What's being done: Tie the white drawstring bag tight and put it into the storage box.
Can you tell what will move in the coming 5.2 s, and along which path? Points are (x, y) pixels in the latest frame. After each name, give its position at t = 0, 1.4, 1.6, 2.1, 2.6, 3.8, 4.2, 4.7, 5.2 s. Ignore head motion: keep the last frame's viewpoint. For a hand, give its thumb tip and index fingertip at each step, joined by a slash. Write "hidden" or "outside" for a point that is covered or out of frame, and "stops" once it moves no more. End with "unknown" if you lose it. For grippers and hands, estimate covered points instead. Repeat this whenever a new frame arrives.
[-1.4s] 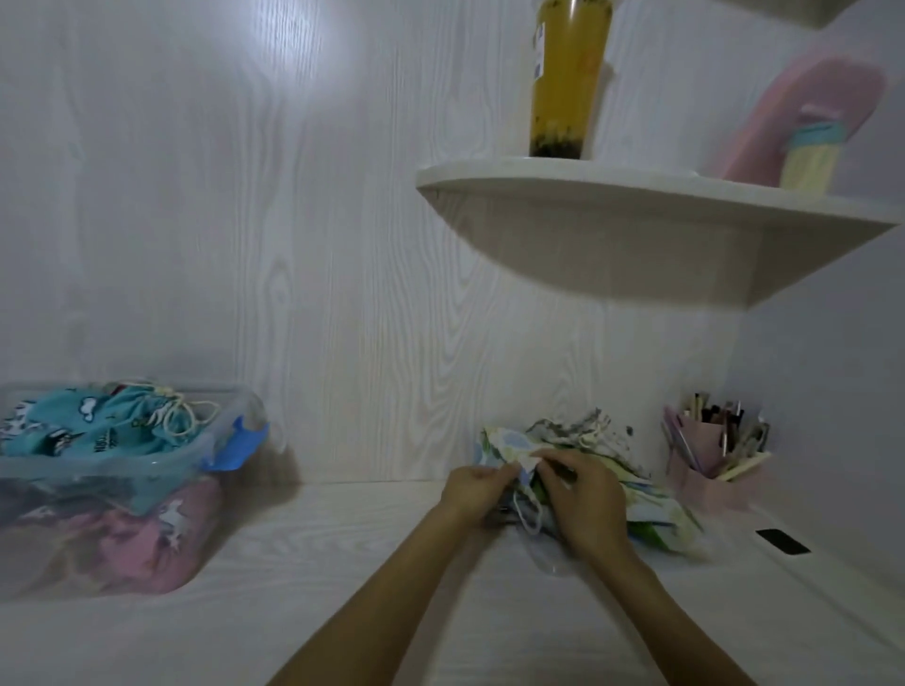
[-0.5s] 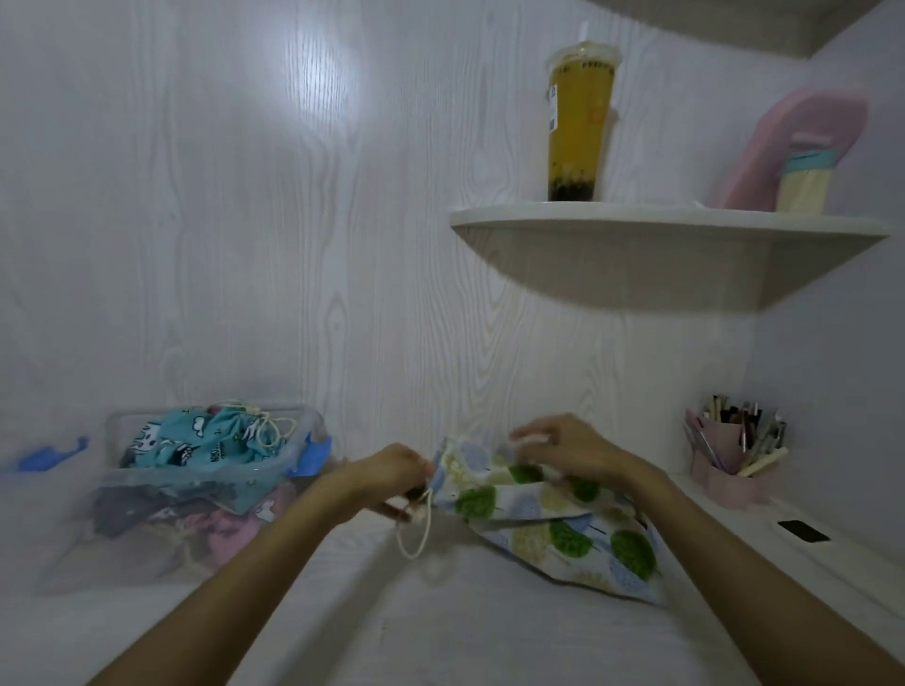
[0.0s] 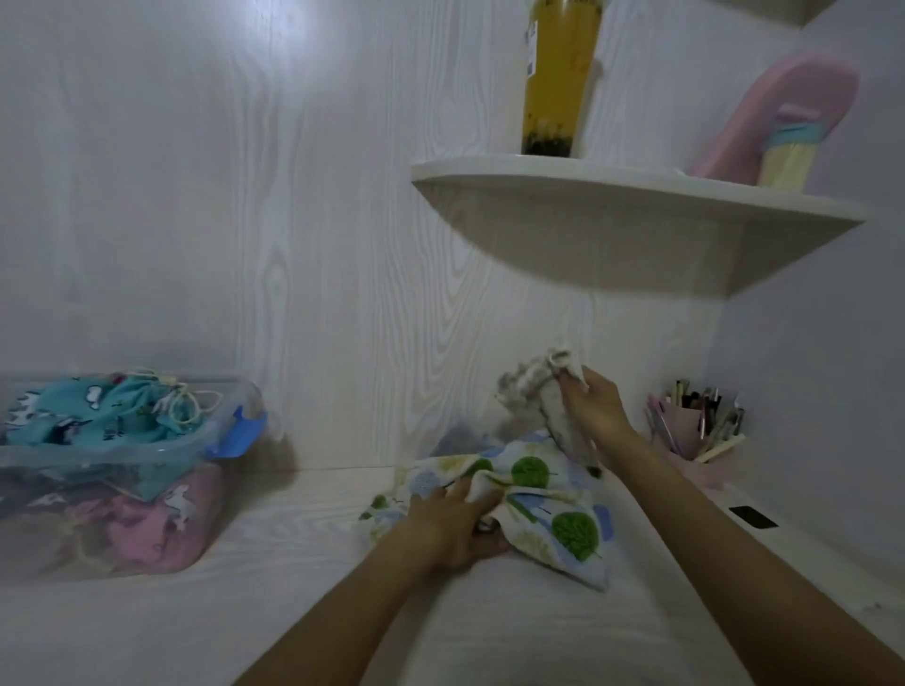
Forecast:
white cat-print drawstring bag: (552, 400) (346, 476) (373, 466) (374, 496) (356, 514) (345, 506) (336, 506) (346, 508) (308, 527)
green tree-print drawstring bag: (516, 506) (542, 494) stops
left hand: (513, 542)/(504, 481) (318, 379)/(366, 394) (318, 381)/(353, 405) (295, 356)/(339, 387) (353, 435)/(312, 468) (336, 438)/(337, 462) (334, 443)/(334, 453) (344, 445)/(337, 456) (370, 402)/(349, 462)
right hand: (562, 366)/(549, 369) (395, 385)/(384, 384) (449, 372)/(427, 380) (485, 372)/(478, 381) (382, 453)/(421, 488) (363, 435)/(404, 457) (368, 429)/(386, 466) (379, 429)/(402, 464) (355, 442)/(377, 476)

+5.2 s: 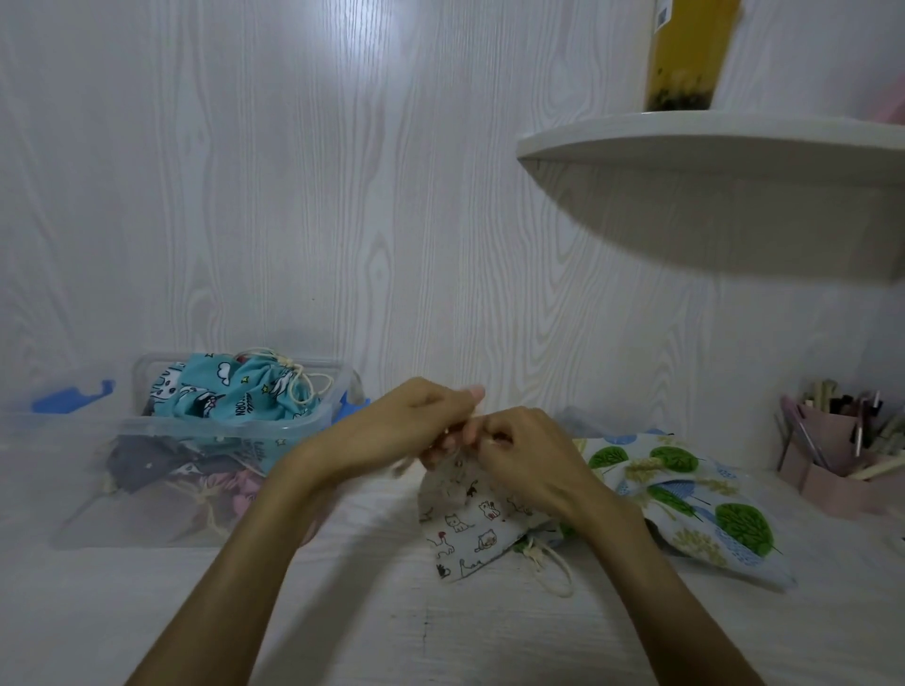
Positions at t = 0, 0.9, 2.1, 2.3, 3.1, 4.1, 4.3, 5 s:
white cat-print drawstring bag: (474, 516) (462, 514) (458, 520) (457, 517) (454, 519) (452, 509) (458, 514) (465, 522)
left hand: (490, 386)/(470, 449) (455, 400)/(468, 411) (472, 423)/(479, 453) (473, 411)/(484, 426) (471, 437)/(481, 419) (454, 423)/(449, 410) (463, 430)/(456, 417) (480, 442)/(486, 426)
right hand: (465, 429)/(487, 467) (474, 432)/(501, 467) (500, 417)/(495, 431) (505, 393)/(500, 425) (468, 441)/(463, 436) (465, 411)/(448, 422) (466, 431)/(453, 439) (485, 437)/(484, 469)

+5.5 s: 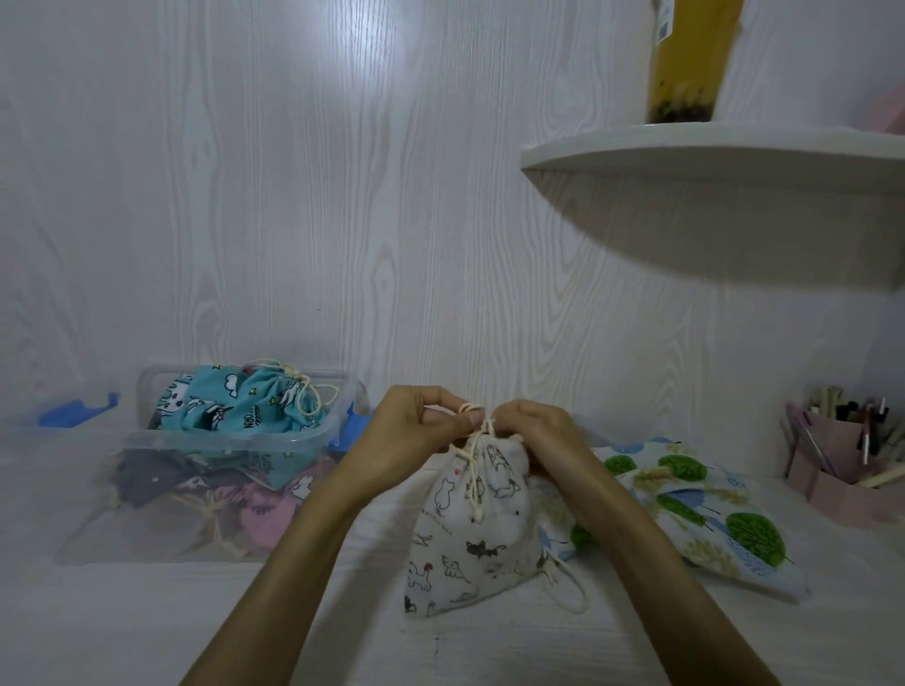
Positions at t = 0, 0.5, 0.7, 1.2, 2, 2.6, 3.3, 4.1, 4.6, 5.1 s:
white cat-print drawstring bag: (474, 530) (497, 526) (474, 518) (521, 538) (449, 537) (481, 497) (490, 563) (478, 536) (474, 500) (485, 498)
left hand: (481, 413)/(477, 419) (479, 407)/(481, 412) (467, 405)/(473, 407) (481, 391)/(493, 416) (430, 370)/(433, 410) (432, 396)/(452, 404) (507, 483)/(518, 514) (479, 443)/(491, 467) (476, 427)/(478, 420) (471, 435)/(457, 421)
right hand: (487, 424)/(480, 431) (509, 412)/(543, 426) (507, 415)/(521, 428) (531, 381)/(553, 415) (514, 404)/(538, 415) (501, 424)/(542, 441) (500, 376)/(491, 410) (507, 436)/(504, 454) (514, 422)/(553, 428) (488, 423)/(476, 399)

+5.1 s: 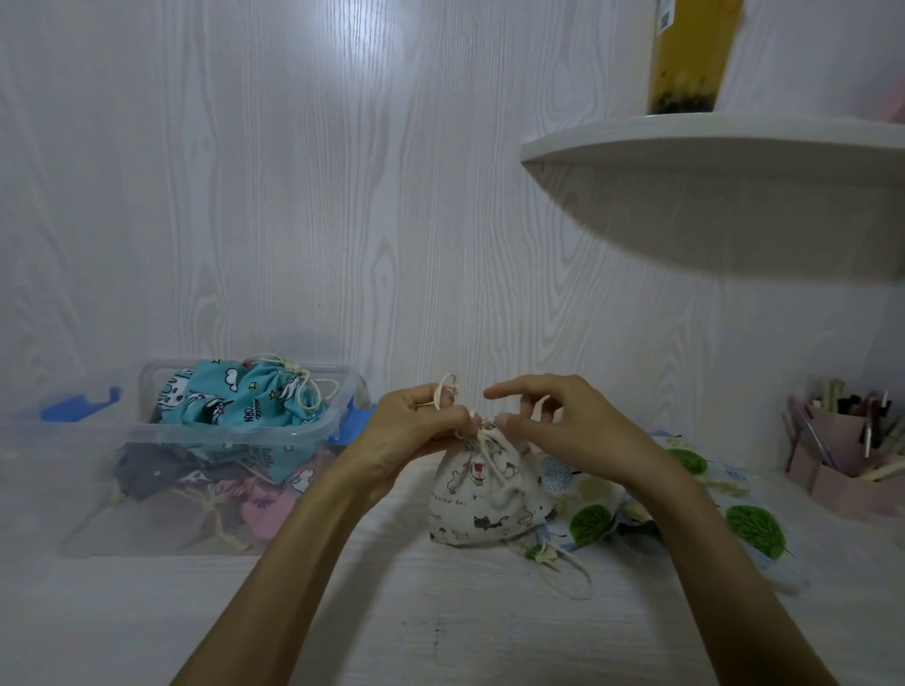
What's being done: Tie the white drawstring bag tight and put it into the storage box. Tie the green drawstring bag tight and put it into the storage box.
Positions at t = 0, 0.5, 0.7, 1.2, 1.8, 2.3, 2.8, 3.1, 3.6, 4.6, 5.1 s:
white cat-print drawstring bag: (485, 491) (495, 496) (489, 498) (471, 512) (481, 521) (492, 482) (352, 336) (239, 388) (260, 415) (240, 400) (240, 400)
green tree-print drawstring bag: (667, 505) (667, 505) (667, 505) (667, 505) (667, 505) (667, 505) (667, 505) (667, 505) (667, 505) (662, 500) (616, 418)
left hand: (471, 428)/(457, 415) (469, 419)/(462, 392) (470, 409)/(465, 394) (473, 410)/(466, 411) (465, 424)/(462, 421) (475, 418)/(471, 416) (316, 297)/(305, 248) (222, 396)/(233, 379) (234, 446)/(230, 441) (552, 519)/(503, 531) (517, 408)/(520, 404)
right hand: (488, 417)/(475, 392) (469, 417)/(469, 424) (490, 404)/(480, 413) (487, 406)/(481, 407) (507, 426)/(504, 431) (473, 527)/(458, 484) (396, 338)/(398, 307) (266, 399)/(270, 397) (289, 405)/(300, 448) (582, 499)/(566, 443) (597, 392)/(584, 376)

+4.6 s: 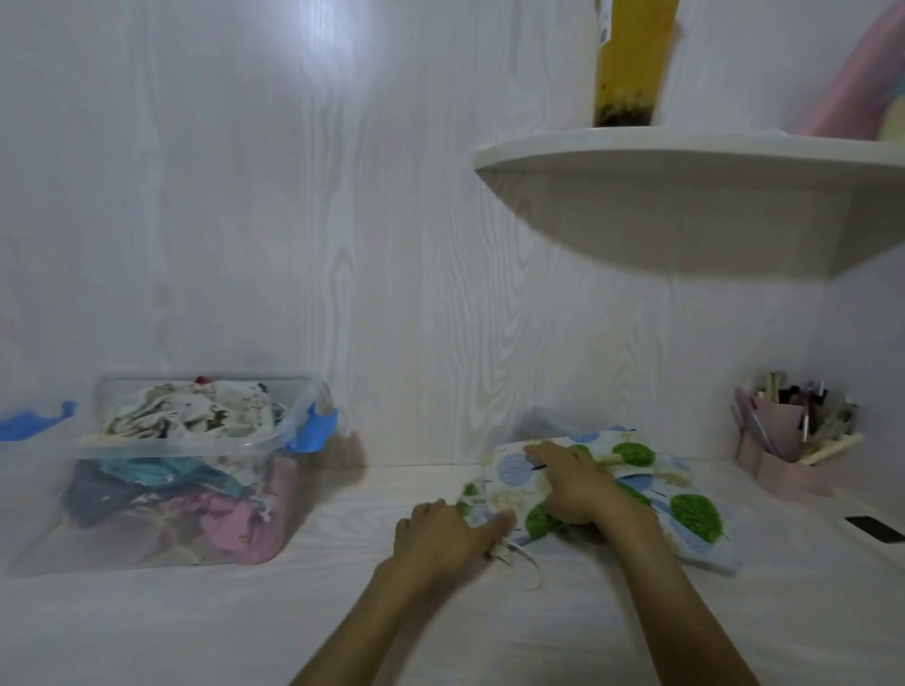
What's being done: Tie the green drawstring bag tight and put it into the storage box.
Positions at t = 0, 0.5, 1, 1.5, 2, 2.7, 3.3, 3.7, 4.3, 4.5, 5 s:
green tree-print drawstring bag: (608, 495) (557, 420) (519, 501) (529, 499) (531, 490) (529, 471) (545, 488) (545, 518) (535, 509) (529, 481) (539, 495)
left hand: (511, 517)/(467, 529) (474, 411)/(477, 408) (437, 446)/(451, 439) (451, 438)/(454, 411) (436, 424)/(436, 412) (402, 395)/(406, 396) (382, 380)/(397, 376) (466, 548)/(456, 491) (447, 454)/(415, 489) (407, 372)/(401, 403) (397, 398)/(400, 423)
right hand: (541, 495)/(528, 442) (551, 393)/(538, 379) (517, 423)/(491, 420) (490, 450)/(497, 447) (523, 442)/(517, 432) (574, 368)/(559, 374) (653, 380)/(659, 389) (551, 382)/(549, 406) (513, 477)/(563, 496) (536, 388)/(569, 428) (589, 405)/(591, 442)

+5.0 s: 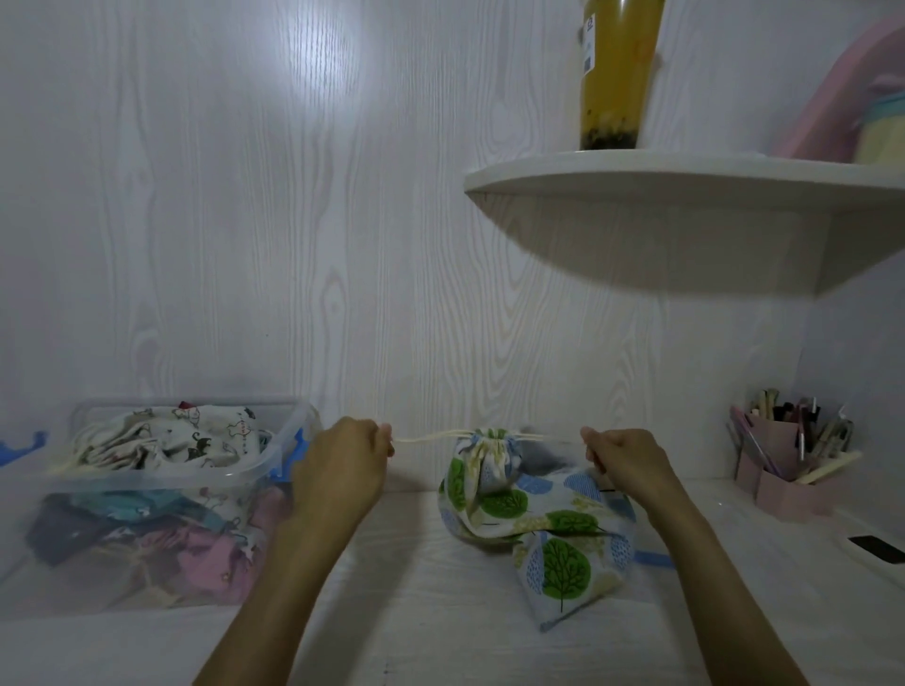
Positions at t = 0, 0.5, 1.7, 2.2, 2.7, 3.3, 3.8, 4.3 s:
green tree-print drawstring bag: (534, 521) (532, 528) (535, 532) (532, 533) (526, 531) (543, 549) (542, 549) (532, 545)
left hand: (384, 420)/(388, 447) (458, 469)/(454, 461) (441, 483)/(444, 484) (446, 428)/(457, 438) (409, 406)/(429, 404) (527, 498)/(515, 526) (493, 458)/(517, 492) (465, 451)/(489, 494)
right hand: (582, 425)/(586, 463) (570, 446)/(584, 417) (482, 435)/(529, 464) (465, 439)/(509, 467) (472, 445)/(492, 475) (481, 408)/(517, 459) (512, 480)/(478, 474) (496, 435)/(488, 459)

